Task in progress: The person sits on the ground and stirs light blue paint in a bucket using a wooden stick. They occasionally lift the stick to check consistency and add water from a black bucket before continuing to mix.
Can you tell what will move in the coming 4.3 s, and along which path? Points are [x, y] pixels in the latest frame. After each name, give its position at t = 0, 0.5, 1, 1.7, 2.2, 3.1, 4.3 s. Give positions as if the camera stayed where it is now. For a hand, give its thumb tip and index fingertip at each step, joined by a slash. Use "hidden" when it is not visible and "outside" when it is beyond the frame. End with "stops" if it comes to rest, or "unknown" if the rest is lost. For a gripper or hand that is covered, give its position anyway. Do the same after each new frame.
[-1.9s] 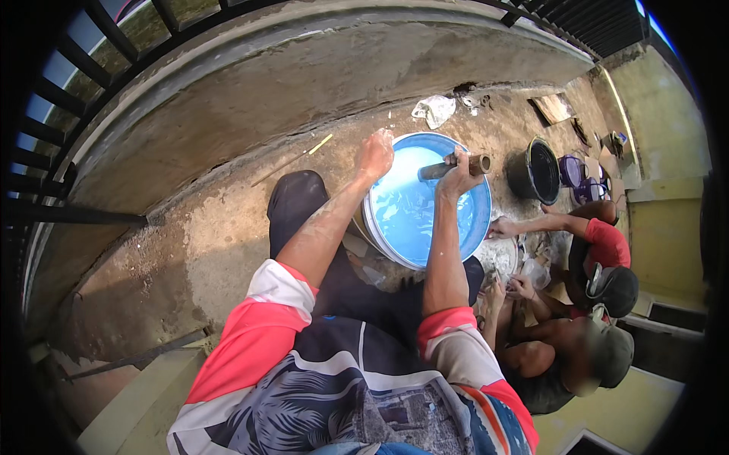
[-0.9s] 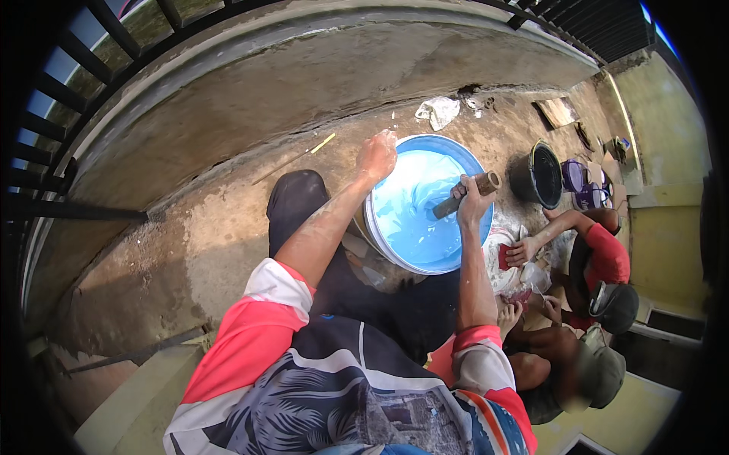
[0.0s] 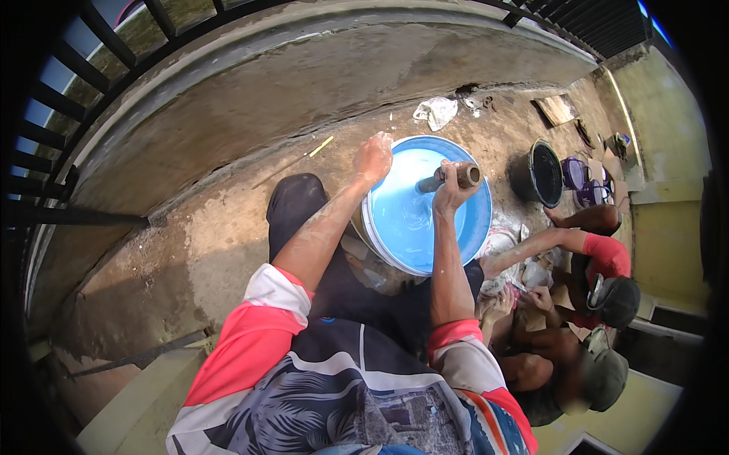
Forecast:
bamboo stirring stick: [444, 180] [455, 175] [469, 184] [459, 173] [438, 196] [461, 195] [439, 168]
right hand: [447, 161]/[456, 166] [454, 156]/[461, 162] [469, 164]/[472, 170] [453, 153]/[457, 159] [426, 182]/[432, 183] [454, 177]/[458, 182] [434, 146]/[436, 156]

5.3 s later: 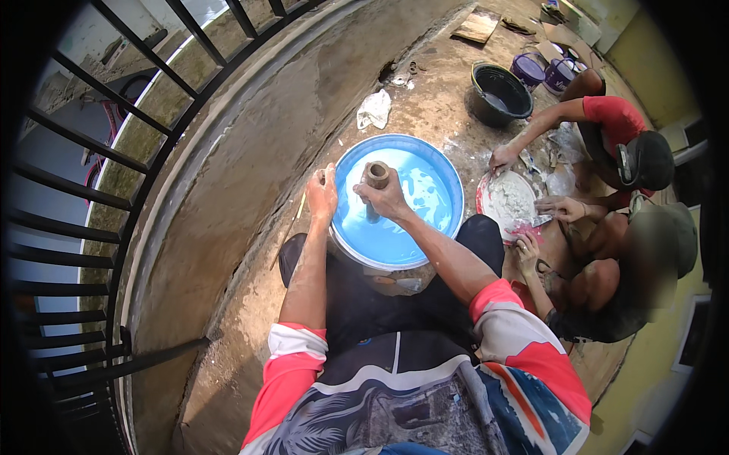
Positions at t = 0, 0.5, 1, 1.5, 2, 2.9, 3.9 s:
bamboo stirring stick: [375, 193] [400, 145] [395, 188] [403, 143] [421, 166] [420, 155] [388, 149]
right hand: [355, 187]/[363, 187] [386, 126]/[393, 131] [374, 179]/[381, 179] [394, 125]/[397, 128] [403, 152]/[410, 154] [403, 136]/[409, 138] [374, 136]/[380, 133]

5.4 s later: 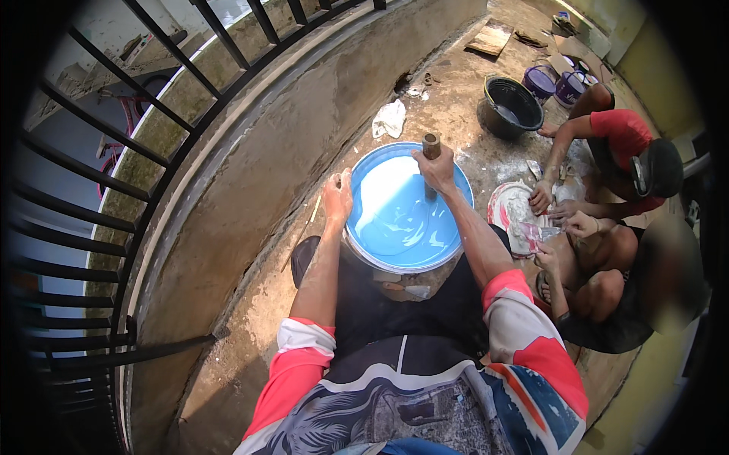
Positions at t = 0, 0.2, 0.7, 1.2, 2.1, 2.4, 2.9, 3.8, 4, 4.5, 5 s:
bamboo stirring stick: [431, 168] [424, 153] [405, 185] [419, 151] [432, 169] [429, 177] [467, 156] [403, 152] [393, 181] [437, 187] [433, 167]
right hand: [414, 153]/[420, 155] [412, 133]/[418, 134] [385, 171]/[392, 174] [411, 132]/[415, 135] [428, 145]/[432, 152] [425, 145]/[431, 152] [521, 65]/[504, 59] [377, 136]/[395, 140] [367, 176]/[381, 174] [421, 168]/[431, 171] [472, 100]/[479, 108]

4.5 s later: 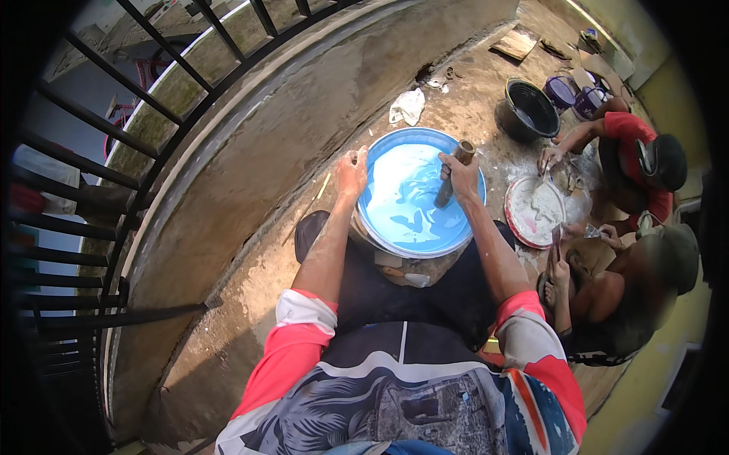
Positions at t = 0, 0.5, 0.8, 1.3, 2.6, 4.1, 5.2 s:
bamboo stirring stick: [452, 176] [454, 154] [471, 133] [502, 115] [414, 139] [378, 122] [473, 142]
right hand: [439, 156]/[448, 160] [500, 94]/[506, 103] [533, 74]/[533, 82] [585, 62]/[584, 73] [411, 91]/[423, 106] [352, 91]/[364, 97] [463, 106]/[471, 115]

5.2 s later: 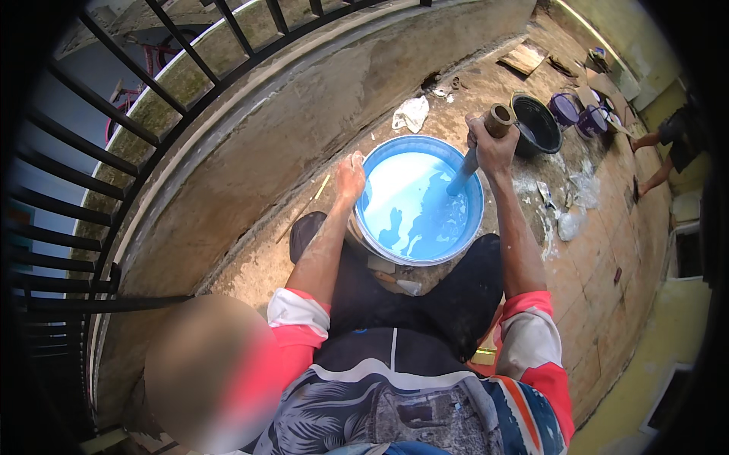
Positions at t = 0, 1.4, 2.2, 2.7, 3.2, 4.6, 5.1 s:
bamboo stirring stick: [475, 155] [469, 178] [407, 183] [454, 165] [431, 163] [429, 162] [459, 190]
right hand: [468, 118]/[475, 128] [454, 155]/[462, 163] [395, 162]/[402, 170] [442, 146]/[448, 152] [429, 140]/[433, 148] [411, 150]/[422, 155] [457, 162]/[466, 168]

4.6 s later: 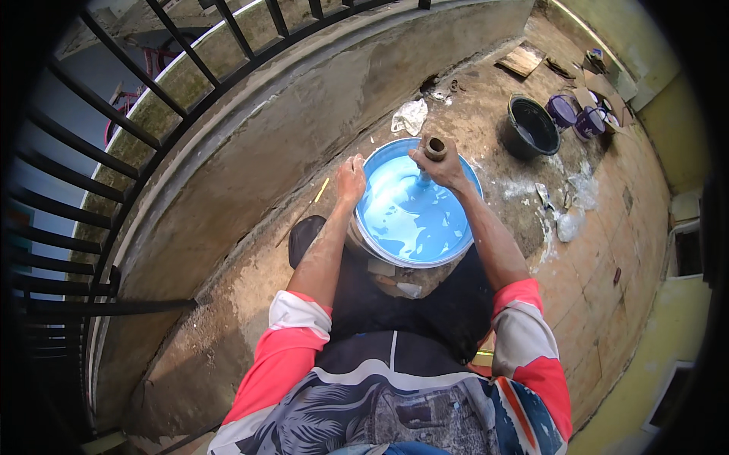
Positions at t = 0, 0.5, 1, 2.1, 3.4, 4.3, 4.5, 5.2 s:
bamboo stirring stick: [429, 165] [459, 192] [428, 167] [438, 173] [450, 166] [409, 174] [431, 179] [412, 176]
right hand: [411, 153]/[422, 158] [457, 164]/[466, 170] [430, 142]/[440, 149] [425, 155]/[432, 156] [449, 145]/[451, 151] [399, 154]/[405, 160] [420, 160]/[425, 166] [402, 157]/[410, 161]

